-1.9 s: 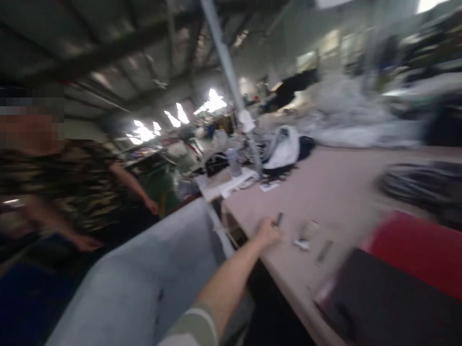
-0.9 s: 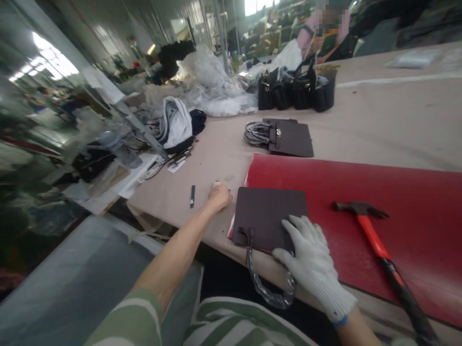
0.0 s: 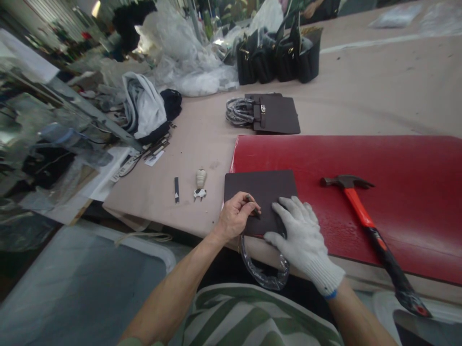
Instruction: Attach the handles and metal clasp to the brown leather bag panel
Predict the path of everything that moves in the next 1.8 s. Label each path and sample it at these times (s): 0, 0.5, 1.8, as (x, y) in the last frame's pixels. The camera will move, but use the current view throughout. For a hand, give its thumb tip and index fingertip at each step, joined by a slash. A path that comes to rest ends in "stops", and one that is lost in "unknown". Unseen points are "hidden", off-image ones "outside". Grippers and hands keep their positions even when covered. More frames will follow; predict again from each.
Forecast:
claw hammer with red and black handle: (370, 229) (370, 229) (358, 248)
thin metal punch rod: (253, 206) (254, 208) (260, 213)
left hand: (255, 202)/(255, 204) (255, 206)/(258, 209) (261, 217)/(262, 216)
right hand: (270, 229)/(274, 206) (270, 229)/(273, 206) (340, 213)/(336, 222)

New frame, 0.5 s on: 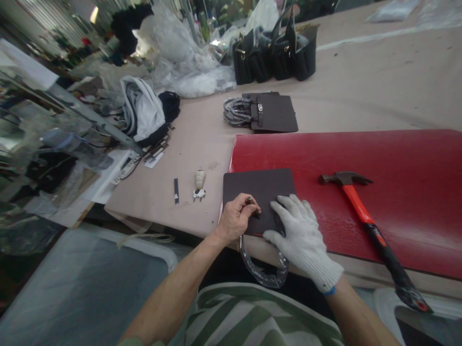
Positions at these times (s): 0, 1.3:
claw hammer with red and black handle: (368, 225) (354, 244)
left hand: (253, 205)/(257, 208) (259, 216)/(261, 215)
right hand: (269, 228)/(272, 205) (337, 210)/(334, 219)

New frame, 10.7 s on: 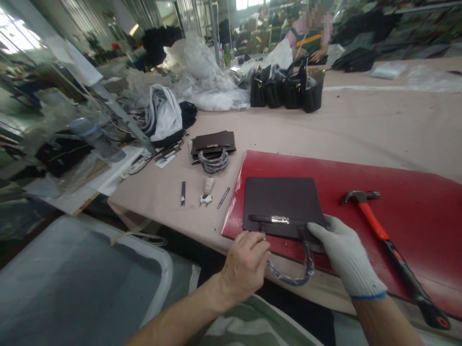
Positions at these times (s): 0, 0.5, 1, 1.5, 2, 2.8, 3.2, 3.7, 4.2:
brown leather panel with metal clasp and handle: (283, 207) (275, 206) (275, 206) (275, 206) (282, 218) (295, 240) (294, 236) (288, 236) (287, 238)
pronged punch wrapped in white tape: (208, 191) (208, 191) (209, 190) (221, 190) (243, 209) (248, 218) (243, 214) (241, 218) (243, 222)
left hand: (266, 250)/(271, 248) (197, 192)/(196, 195) (212, 193)/(206, 194) (229, 188)/(226, 193) (253, 210)/(250, 212) (263, 225)/(257, 223) (252, 216)/(251, 220) (249, 223)/(251, 224) (255, 229)/(252, 226)
right hand: (310, 223)/(316, 218) (283, 220)/(292, 209) unknown

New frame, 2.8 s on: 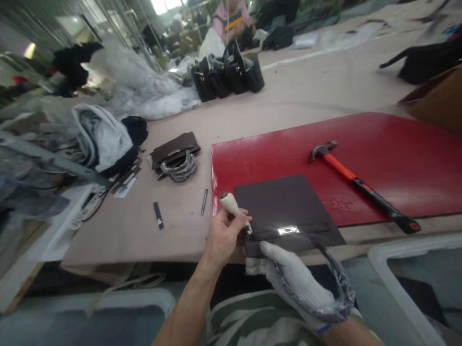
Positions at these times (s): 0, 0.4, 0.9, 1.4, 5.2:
brown leather panel with metal clasp and handle: (287, 213) (286, 209) (280, 212) (279, 214) (268, 191)
left hand: (252, 211)/(247, 212) (237, 207)/(239, 211) (237, 216)/(241, 216) (245, 219)/(242, 217) (247, 216)/(244, 209)
right hand: (261, 239)/(252, 226) (261, 248)/(258, 230) (257, 246)/(253, 232) (256, 250)/(259, 253) unknown

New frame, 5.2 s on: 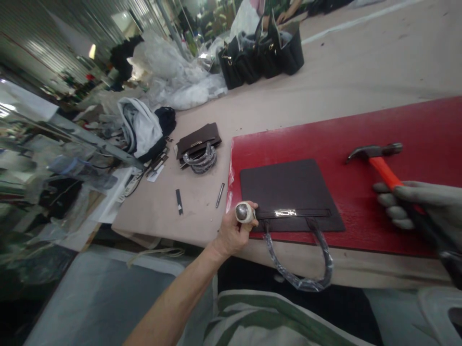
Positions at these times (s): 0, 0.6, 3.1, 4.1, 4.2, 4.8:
claw hammer with red and black handle: hidden (373, 202) hidden (409, 202) stops
pronged punch wrapped in white tape: (245, 212) (239, 215) (256, 210) (250, 213) (249, 215) (248, 199)
left hand: (256, 219)/(254, 210) (251, 219)/(250, 210) (258, 219)/(257, 215) (256, 218)/(256, 212) (255, 220)/(257, 210) (258, 201)/(257, 199)

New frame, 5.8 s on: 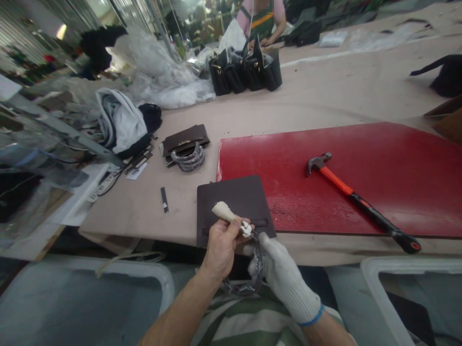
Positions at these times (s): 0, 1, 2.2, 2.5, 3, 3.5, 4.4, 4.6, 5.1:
brown leather panel with metal clasp and handle: (234, 210) (233, 216) (229, 214) (228, 216) (226, 212) (223, 198) stops
pronged punch wrapped in white tape: (231, 217) (226, 204) (229, 203) (230, 204) (235, 203) (242, 195) (251, 202) stops
left hand: (242, 216)/(243, 221) (234, 206)/(240, 208) (241, 205)/(242, 208) (244, 209)/(243, 210) (247, 212)/(246, 209) (248, 205)/(248, 204) (252, 213)/(253, 208) stops
right hand: (260, 232)/(250, 241) (248, 239)/(246, 235) (246, 238)/(248, 243) (245, 239)/(251, 245) (244, 232)/(247, 237) (240, 222)/(240, 228) (349, 189)/(354, 203) unknown

